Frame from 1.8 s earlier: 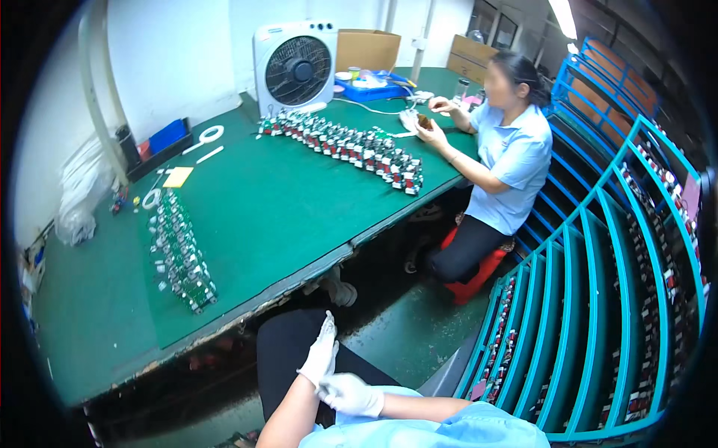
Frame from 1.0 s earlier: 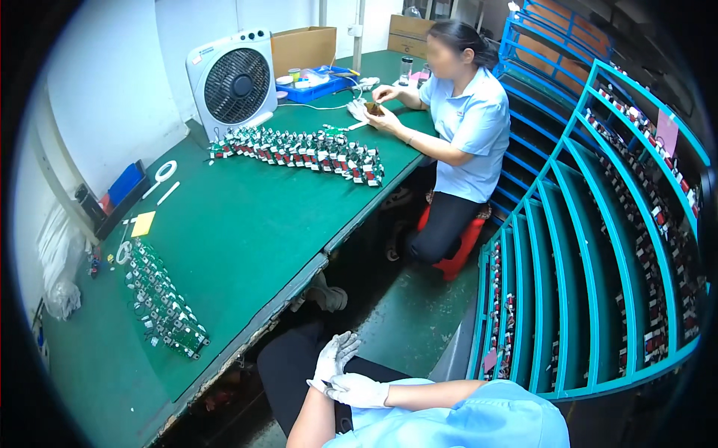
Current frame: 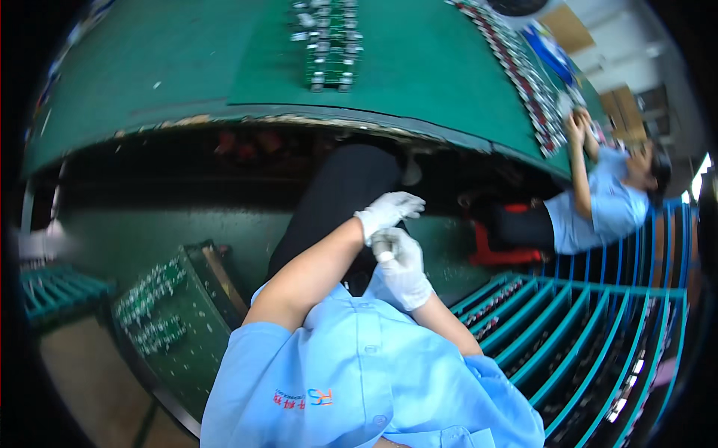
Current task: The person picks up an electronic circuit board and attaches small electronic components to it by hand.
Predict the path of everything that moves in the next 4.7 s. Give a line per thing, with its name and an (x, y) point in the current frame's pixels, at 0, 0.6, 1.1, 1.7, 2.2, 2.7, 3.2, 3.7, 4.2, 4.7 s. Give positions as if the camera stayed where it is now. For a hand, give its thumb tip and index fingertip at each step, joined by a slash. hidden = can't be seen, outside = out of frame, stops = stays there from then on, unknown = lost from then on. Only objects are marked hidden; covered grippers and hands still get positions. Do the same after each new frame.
green circuit board with red capacitors: hidden hidden hidden hidden outside hidden hidden hidden (580, 405) (596, 400)
small scraper blade with white handle: hidden hidden (461, 223) hidden hidden hidden hidden hidden hidden (570, 362)
left hand: (417, 203)/(421, 202) (415, 222)/(414, 218) (409, 226)/(407, 222) (438, 162)/(441, 164) (447, 141)/(450, 111) (446, 134)/(442, 114) (448, 137)/(444, 119) (449, 135)/(444, 119) (449, 131)/(443, 120) (437, 118)/(431, 111)
right hand: (374, 245)/(377, 236) (365, 269)/(373, 261) (475, 201)/(472, 203) (465, 244)/(461, 240) (572, 377)/(571, 377) (538, 444)/(540, 446) outside (560, 430)/(556, 434) (598, 396)/(594, 402) (568, 373)/(569, 372)

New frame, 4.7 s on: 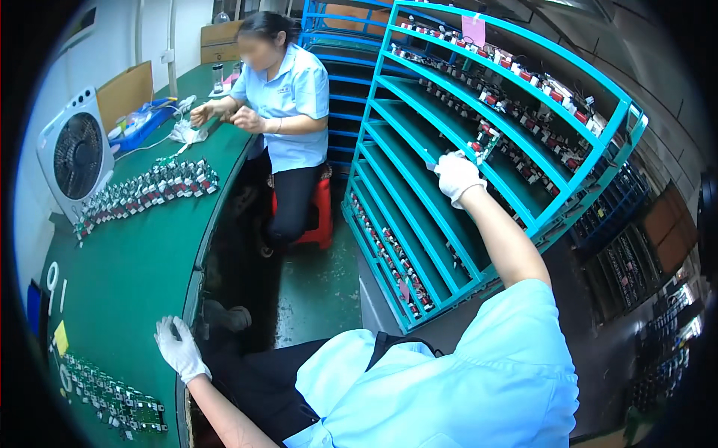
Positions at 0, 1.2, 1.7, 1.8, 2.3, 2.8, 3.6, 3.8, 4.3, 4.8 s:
green circuit board with red capacitors: (482, 143) (260, 310) (241, 411) (240, 405) (247, 385) (254, 387) (258, 397) (258, 398) (260, 393) (277, 386)
small scraper blade with white handle: (433, 168) hidden hidden hidden hidden hidden hidden hidden hidden (273, 350)
left hand: (176, 321)/(170, 321) (207, 344)/(204, 322) (208, 425)/(211, 394) (208, 420)/(213, 393) (217, 404)/(224, 378) (225, 409)/(232, 381) (221, 420)/(219, 366) (220, 424)/(215, 366) (217, 425)/(212, 370) (266, 410)/(270, 398)
right hand: (445, 170)/(445, 168) (260, 280)/(270, 285) (199, 386)/(200, 376) (212, 366)/(212, 359) (270, 374)/(247, 356) (277, 379)/(245, 354) (303, 398)/(253, 363) (300, 397)/(253, 357) (306, 392)/(271, 381) (254, 345)/(267, 365)

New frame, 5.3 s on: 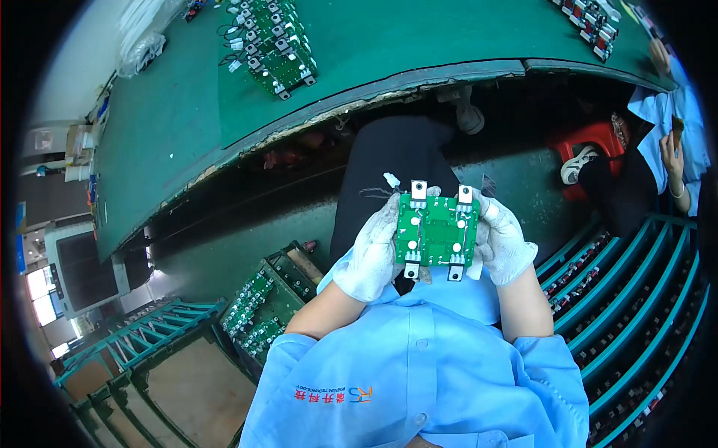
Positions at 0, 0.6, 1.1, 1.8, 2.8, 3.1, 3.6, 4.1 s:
green circuit board with red capacitors: (438, 231) (435, 229) (429, 227) (424, 227) (427, 229) (425, 236) (443, 262) (436, 268)
small scraper blade with white handle: (484, 213) (477, 218) (474, 212) (470, 208) (461, 217) (458, 220) (476, 218) (449, 248)
left hand: (395, 201)/(427, 189) (389, 197)/(422, 189) (391, 200)/(413, 186) (380, 193)/(416, 188) (383, 196)/(418, 192) (382, 199)/(422, 201) (418, 222)/(443, 229) (412, 228)/(431, 236)
right hand: (484, 198)/(460, 199) (480, 199)/(455, 188) (473, 192)/(452, 186) (471, 192)/(449, 190) (478, 186)/(458, 179) (469, 226)/(466, 184) (488, 222)/(477, 187) (464, 253)/(456, 230)

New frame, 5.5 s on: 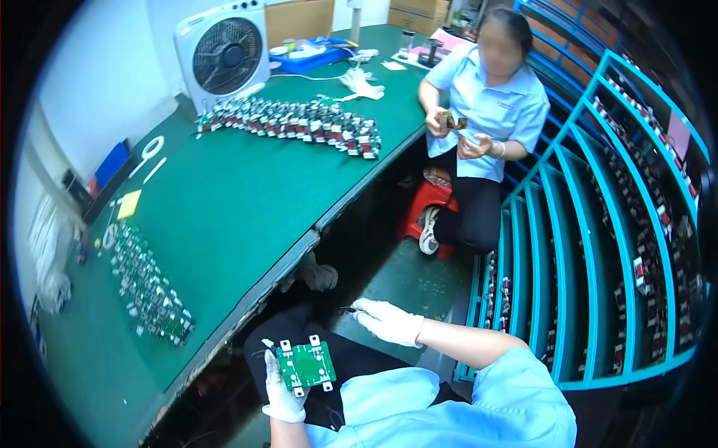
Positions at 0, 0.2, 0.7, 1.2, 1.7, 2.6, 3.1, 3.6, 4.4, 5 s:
green circuit board with red capacitors: (305, 366) (287, 337) (302, 307) (290, 319) (288, 318) (288, 319) (293, 313) (297, 316) (297, 320) (290, 319)
small scraper blade with white handle: (350, 310) (347, 298) (300, 281) (269, 300) (270, 301) (271, 301) (275, 270) (256, 303) (265, 307) (262, 307)
left hand: (262, 349)/(285, 341) (250, 328)/(276, 317) (268, 319)/(289, 307) (260, 321)/(277, 303) (263, 318)/(280, 302) (263, 316)/(279, 302) (263, 314)/(284, 300) (269, 320)/(288, 307) (265, 324)/(285, 307) (260, 321)/(281, 306)
right hand: (360, 314)/(358, 311) (354, 306)/(355, 300) (305, 288)/(304, 277) (279, 302)/(275, 294) (277, 306)/(276, 300) (277, 306)/(278, 299) (280, 272)/(275, 264) (261, 297)/(255, 290) (275, 299)/(264, 294) (270, 297)/(260, 292)

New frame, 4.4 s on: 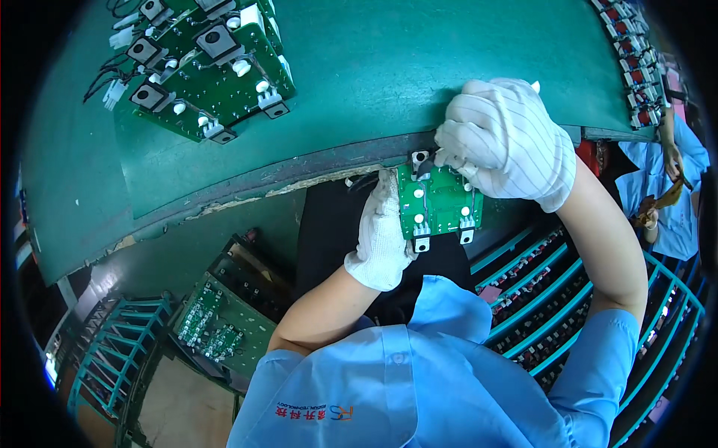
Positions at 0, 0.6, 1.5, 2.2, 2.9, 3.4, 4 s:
small scraper blade with white handle: (429, 165) (424, 163) (431, 156) (429, 143) (473, 163) (442, 166) (443, 165)
left hand: (379, 166)/(427, 158) (380, 164)/(429, 158) (378, 164)/(432, 158) (383, 164)/(431, 161) (384, 154)/(434, 155) (393, 162)/(422, 154) (386, 158)/(429, 158)
right hand: (455, 164)/(450, 147) (451, 156)/(450, 141) (454, 165)/(458, 149) (437, 147)/(451, 135) (473, 189)/(486, 164) (450, 194)/(454, 172) (445, 193)/(453, 171)

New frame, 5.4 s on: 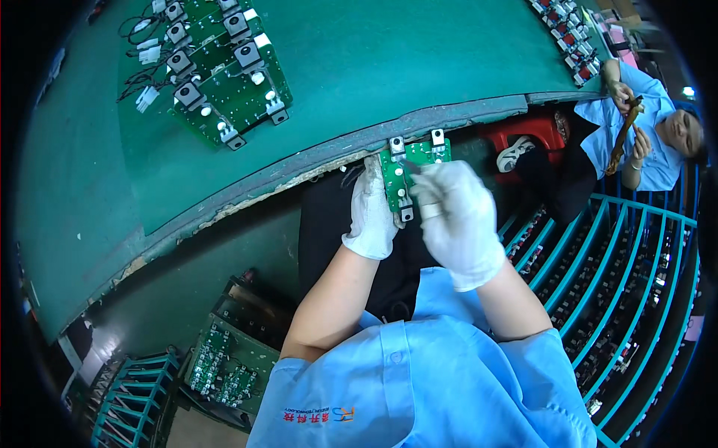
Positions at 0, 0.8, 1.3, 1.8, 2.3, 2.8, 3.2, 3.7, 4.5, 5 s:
green circuit board with red capacitors: (413, 174) (401, 180) (369, 183) (393, 184) (410, 193) (397, 164) (373, 152) (442, 209) (403, 224) (394, 216)
small scraper blade with white handle: (413, 170) (436, 133) (447, 150) (456, 165) (437, 174) (467, 186) (448, 191) hidden hidden (466, 172)
left hand: (359, 155)/(396, 151) (348, 162)/(386, 148) (334, 169)/(357, 153) (345, 161)/(392, 154) (361, 166)/(412, 144) (338, 140)/(378, 98) (322, 159)/(355, 137) (424, 231)/(421, 218) (348, 206)/(390, 184) (351, 205)/(401, 174)
right hand: (424, 187)/(427, 172) (452, 142)/(456, 137) (435, 138)/(432, 123) (460, 175)/(444, 166) (464, 180)/(427, 171) (489, 182)/(440, 164) (466, 168)/(425, 158) (485, 189)/(448, 165) (442, 198)/(423, 171) (490, 170)/(444, 159)

